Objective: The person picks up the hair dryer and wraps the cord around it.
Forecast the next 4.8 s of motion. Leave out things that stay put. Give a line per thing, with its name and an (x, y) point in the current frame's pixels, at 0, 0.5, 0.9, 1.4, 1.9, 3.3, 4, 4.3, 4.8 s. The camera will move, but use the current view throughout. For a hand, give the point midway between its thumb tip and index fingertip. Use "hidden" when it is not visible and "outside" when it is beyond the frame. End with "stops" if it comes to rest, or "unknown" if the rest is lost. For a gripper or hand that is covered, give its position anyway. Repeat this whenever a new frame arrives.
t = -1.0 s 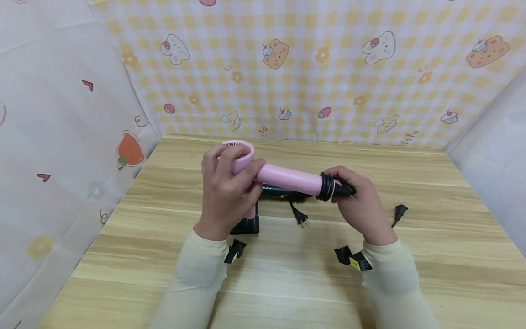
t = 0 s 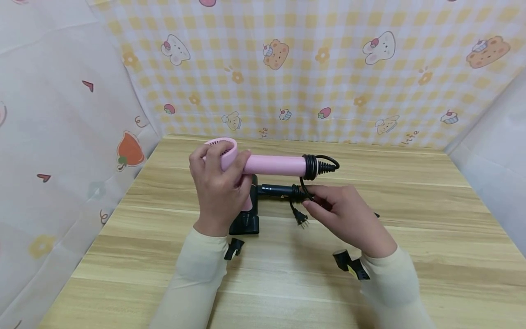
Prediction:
pink hair dryer with black cord: (257, 164) (260, 166) (267, 170) (272, 175) (276, 177) (259, 167) (253, 164) (260, 167) (265, 171)
left hand: (245, 158) (247, 159) (254, 163) (259, 167) (261, 170) (247, 161) (242, 159) (249, 162) (253, 165)
right hand: (301, 205) (315, 200) (327, 186) (337, 175) (344, 174) (303, 203) (301, 200) (307, 194) (315, 180)

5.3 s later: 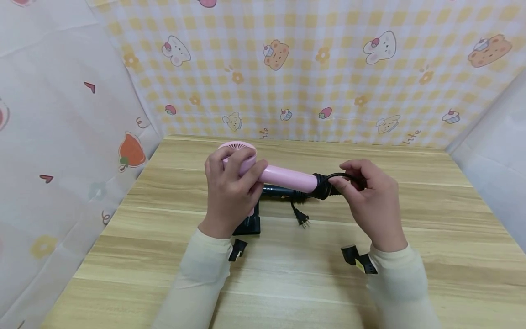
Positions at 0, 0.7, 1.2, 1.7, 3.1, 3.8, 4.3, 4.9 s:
right hand: (334, 176) (339, 173) (329, 177) (321, 181) (304, 213) (308, 211) (315, 195) (328, 184)

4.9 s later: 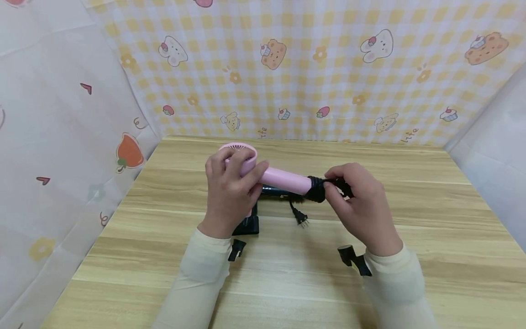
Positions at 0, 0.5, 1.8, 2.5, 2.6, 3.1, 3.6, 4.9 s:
pink hair dryer with black cord: (272, 177) (274, 179) (273, 180) (268, 176) (268, 176) (267, 176) (269, 174) (293, 197)
left hand: (261, 169) (262, 171) (262, 172) (257, 169) (257, 169) (257, 168) (259, 168) (285, 202)
right hand: (325, 183) (323, 182) (312, 195) (307, 192) (306, 193) (305, 190) (306, 187) (327, 205)

